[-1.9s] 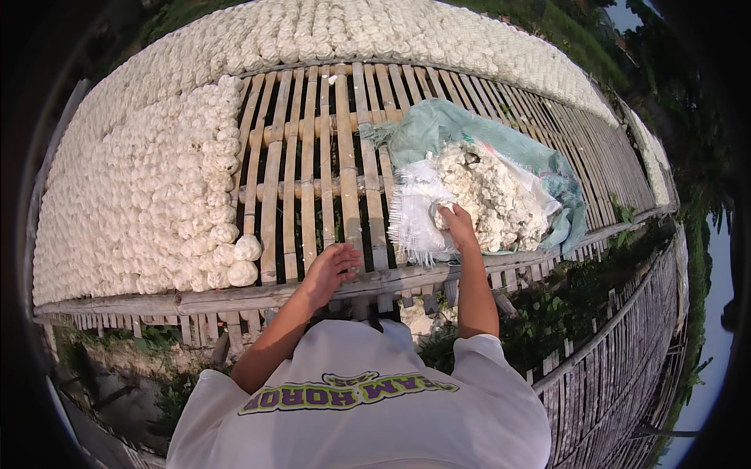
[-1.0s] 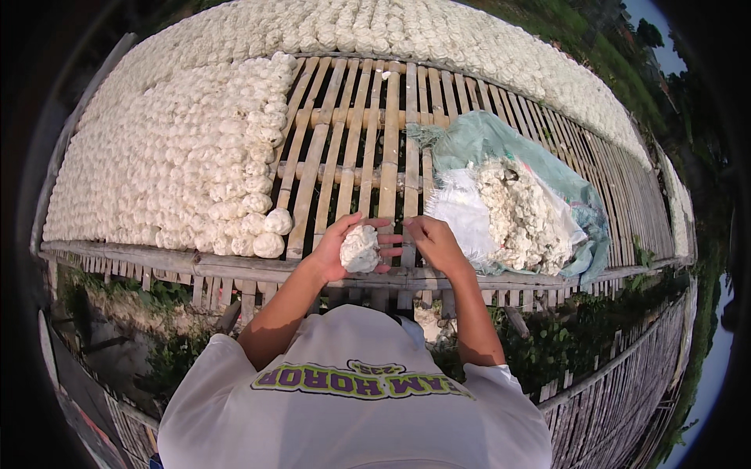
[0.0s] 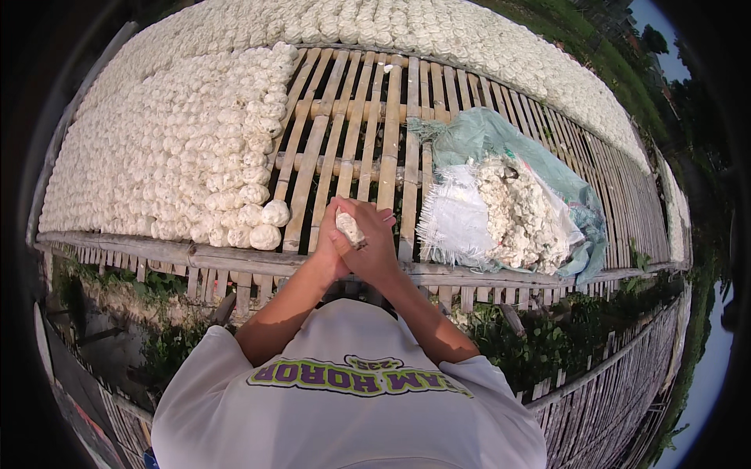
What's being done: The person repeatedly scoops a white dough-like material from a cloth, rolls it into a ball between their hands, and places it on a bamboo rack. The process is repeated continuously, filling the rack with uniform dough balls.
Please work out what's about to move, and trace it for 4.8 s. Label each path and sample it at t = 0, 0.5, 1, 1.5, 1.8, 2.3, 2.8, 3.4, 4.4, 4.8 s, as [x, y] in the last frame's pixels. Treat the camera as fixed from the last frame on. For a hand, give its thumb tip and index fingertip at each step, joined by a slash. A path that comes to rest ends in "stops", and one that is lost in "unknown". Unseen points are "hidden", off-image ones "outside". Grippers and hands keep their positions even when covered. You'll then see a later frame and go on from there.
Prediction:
white dough ball: [349, 227] [364, 225] [367, 224] [365, 223] [364, 229] [354, 233] [355, 234] [348, 230] [345, 232] [345, 237]
left hand: [337, 196]/[374, 202] [357, 196]/[393, 205] [334, 195]/[371, 192] [320, 197]/[363, 193] [337, 198]/[377, 201] [335, 193]/[377, 202] [345, 193]/[386, 207] [334, 192]/[381, 200] [329, 195]/[374, 196] [326, 197]/[372, 199]
right hand: [333, 234]/[341, 211] [345, 220]/[352, 213] [343, 224]/[349, 208] [342, 221]/[348, 215] [341, 227]/[345, 216] [342, 224]/[343, 217] [337, 235]/[340, 219] [336, 229]/[341, 216] [328, 239]/[337, 218] [329, 236]/[339, 219]

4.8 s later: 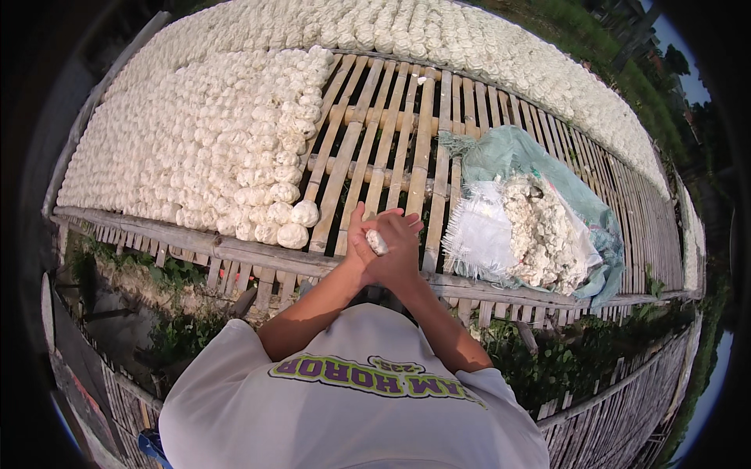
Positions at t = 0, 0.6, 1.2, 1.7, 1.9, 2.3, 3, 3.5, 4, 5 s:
white dough ball: [377, 242] [384, 233] [341, 227] hidden hidden hidden [309, 189] stops
left hand: [359, 201]/[403, 208] [367, 197]/[407, 207] [363, 213]/[361, 224] [322, 199]/[311, 180] [322, 192]/[312, 177] [324, 201]/[310, 176] [375, 261]/[372, 243] [376, 262]/[374, 246] stops
right hand: [360, 240]/[371, 224] [362, 239]/[375, 213] [371, 238]/[373, 220] [413, 268]/[412, 266] [423, 266]/[422, 261] [535, 240]/[549, 234] [550, 214]/[567, 204] [512, 237]/[522, 222] [549, 246]/[556, 235] [468, 240]/[485, 226]

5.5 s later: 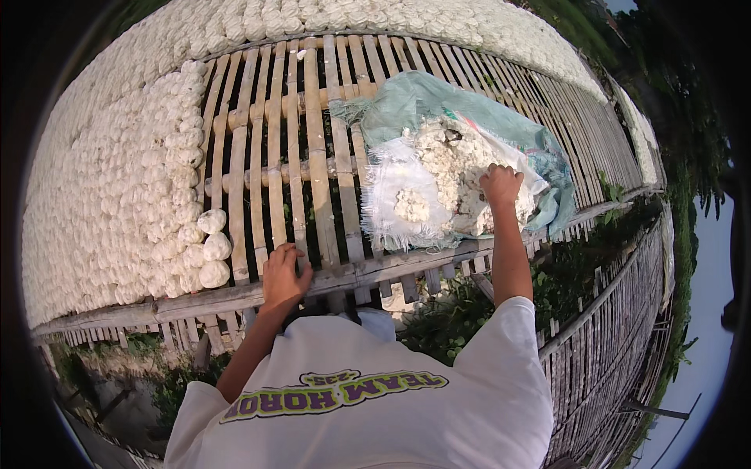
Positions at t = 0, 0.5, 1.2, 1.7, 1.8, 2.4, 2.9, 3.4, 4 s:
white dough ball: [412, 205] [406, 204] [409, 196] hidden hidden hidden hidden [422, 177] [428, 183]
frayed white woven sack: [401, 191] [401, 191] [393, 183] [396, 168] [393, 168] [392, 170] [396, 159] [396, 184] [401, 183]
right hand: [483, 176]/[491, 174] [411, 198]/[413, 187] [410, 194]/[419, 179] [389, 189]/[394, 183] [398, 179]/[399, 172] [386, 196]/[385, 182] [381, 202]/[380, 188] [411, 182]/[416, 169] [422, 182]/[430, 174]

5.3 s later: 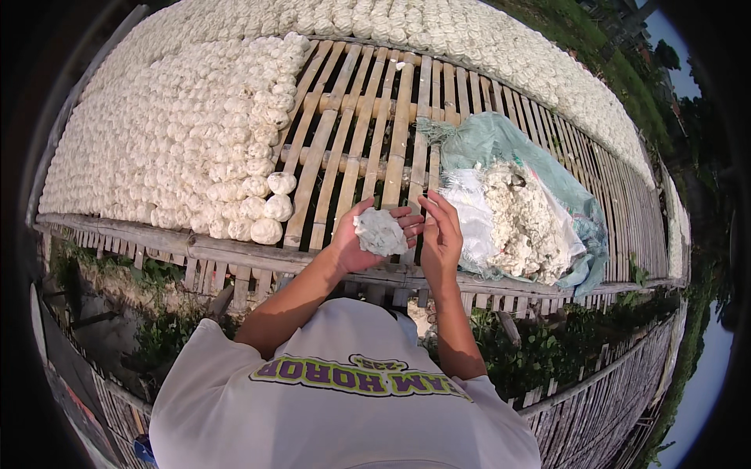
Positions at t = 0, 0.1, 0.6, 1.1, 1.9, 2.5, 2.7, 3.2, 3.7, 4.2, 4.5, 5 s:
white dough ball: [380, 232] [379, 231] [363, 228] [373, 225] [345, 232] [356, 227] [339, 234] [353, 229] [330, 241] [331, 240] [332, 239] [327, 245]
left hand: [372, 197]/[406, 206] [371, 195]/[405, 204] [359, 191]/[401, 206] [354, 187]/[395, 201] [338, 185]/[379, 196] [328, 192]/[371, 198] [335, 188]/[377, 201] [329, 182]/[361, 192] [332, 190]/[375, 205] [324, 193]/[367, 202] stops
right hand: [420, 221]/[415, 201] [411, 222]/[410, 200] [360, 227]/[364, 207] [358, 220]/[363, 199] [345, 231]/[350, 212] [343, 220]/[345, 208] [345, 220]/[345, 211] [348, 219]/[350, 206] [327, 233]/[336, 221] [320, 243]/[327, 219] [316, 245]/[324, 220] [309, 252]/[320, 224]

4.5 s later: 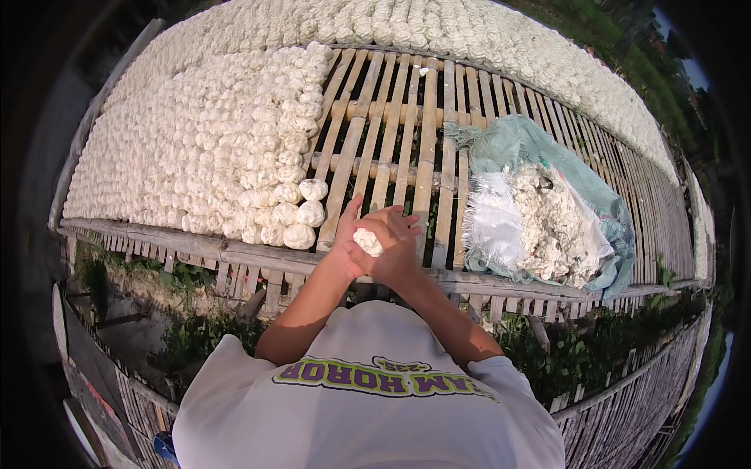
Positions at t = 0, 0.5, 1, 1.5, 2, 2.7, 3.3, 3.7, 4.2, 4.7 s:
white dough ball: [367, 242] [362, 247] [338, 210] [324, 167] hidden hidden [321, 167] stops
frayed white woven sack: [494, 220] [494, 220] [494, 220] [494, 220] [494, 216] [517, 231] [491, 230] stops
left hand: [357, 196]/[400, 207] [357, 193]/[398, 203] [352, 189]/[360, 202] [323, 181]/[324, 170] [351, 192]/[354, 164] [512, 179]/[506, 184] [464, 193]/[452, 197] [445, 214]/[441, 212] [406, 261]/[403, 258] [410, 263]/[409, 258]
right hand: [349, 249]/[357, 224] [343, 256]/[354, 229] [377, 250]/[382, 231] [446, 264]/[440, 261] [491, 238]/[503, 238] [527, 258]/[521, 263] [485, 254]/[484, 254] [509, 194]/[526, 187] [499, 198]/[516, 189] [520, 212]/[532, 201]

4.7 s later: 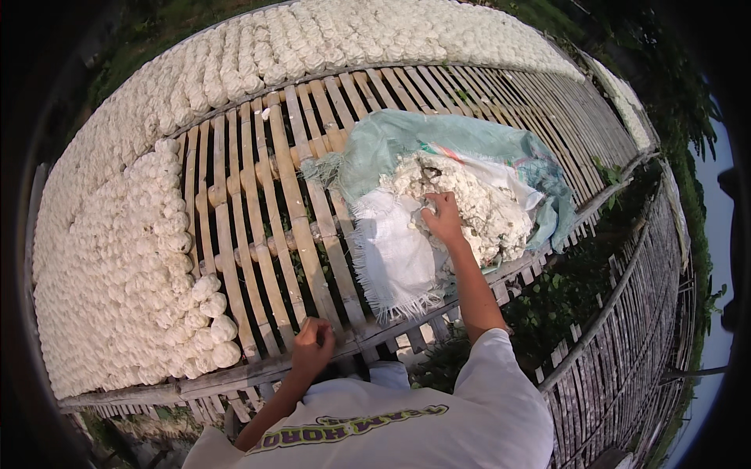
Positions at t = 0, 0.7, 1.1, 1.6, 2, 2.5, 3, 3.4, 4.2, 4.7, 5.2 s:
white dough lump: hidden hidden hidden hidden hidden [431, 220] [415, 236] [404, 247] [319, 316] [300, 319] [299, 326]
left hand: [329, 330]/[325, 327] [329, 326]/[325, 323] [328, 326]/[325, 323] [327, 323]/[325, 320] [329, 323]/[326, 319] [328, 323]/[325, 319] [327, 321]/[325, 321] [324, 313]/[323, 311] [291, 284]/[329, 282] [265, 283]/[313, 277] [256, 292]/[301, 276]
right hand: [421, 212]/[429, 192] [426, 215]/[429, 204] [403, 239]/[405, 231] [354, 249]/[358, 241] [393, 220]/[395, 208] [419, 222]/[425, 206] [375, 262]/[382, 250] [406, 222]/[402, 224] [307, 315]/[303, 302] [281, 329]/[276, 314] [278, 333]/[272, 316]

